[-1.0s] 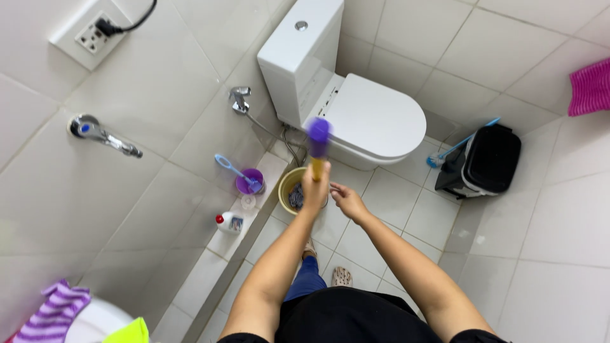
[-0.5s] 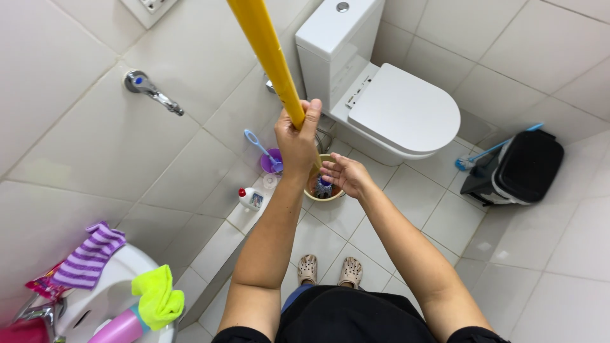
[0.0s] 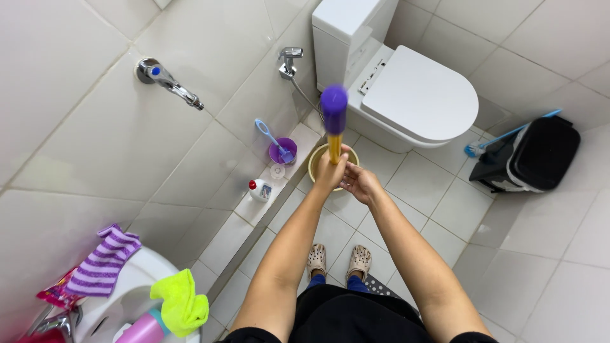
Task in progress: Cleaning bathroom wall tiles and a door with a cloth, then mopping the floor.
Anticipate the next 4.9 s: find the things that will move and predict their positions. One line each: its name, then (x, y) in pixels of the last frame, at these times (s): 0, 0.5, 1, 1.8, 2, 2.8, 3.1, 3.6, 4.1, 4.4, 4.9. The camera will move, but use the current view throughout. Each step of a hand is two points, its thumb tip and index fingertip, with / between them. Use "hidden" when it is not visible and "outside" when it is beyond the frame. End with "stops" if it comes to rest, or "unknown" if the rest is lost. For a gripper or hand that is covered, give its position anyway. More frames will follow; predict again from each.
mop with yellow handle and purple cap: (335, 151) (330, 175) (305, 136) (401, 223) (459, 270) (435, 264) (432, 286) (432, 312) (454, 251) (499, 202) (510, 187)
left hand: (346, 153)/(347, 146) (341, 166)/(343, 161) (325, 119)/(329, 115) (446, 206)/(454, 199) (537, 253)/(543, 254) (491, 283)/(493, 274) (507, 336)/(506, 323) outside (481, 320)/(474, 320) (484, 237)/(482, 240) (526, 232)/(539, 225)
right hand: (352, 163)/(341, 164) (348, 175)/(337, 176) (352, 158)/(334, 146) (449, 222)/(425, 203) (538, 263)/(517, 249) (440, 256)/(430, 249) (435, 257)/(421, 251) (421, 273)/(415, 287) (441, 233)/(432, 239) (455, 214)/(468, 195) (466, 198)/(475, 194)

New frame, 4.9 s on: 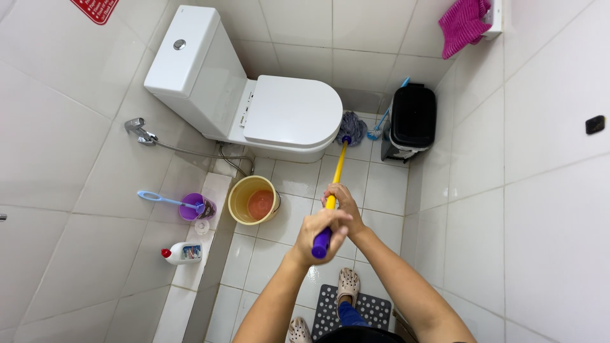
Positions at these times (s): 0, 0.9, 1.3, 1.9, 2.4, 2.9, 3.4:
mop with yellow handle and purple cap: (336, 181) (326, 204) (282, 273) (275, 285) (321, 210) (323, 208) (318, 191)
left hand: (343, 229)/(349, 218) (328, 265)/(331, 264) outside/(268, 342) outside (319, 270)/(322, 270) (330, 256)/(331, 257) (324, 230)/(328, 227)
right hand: (323, 201)/(327, 194) (318, 214)/(319, 209) (283, 269)/(282, 260) (273, 269)/(270, 264) (316, 223)/(320, 205) (319, 212)/(322, 203) (322, 210)/(321, 189)

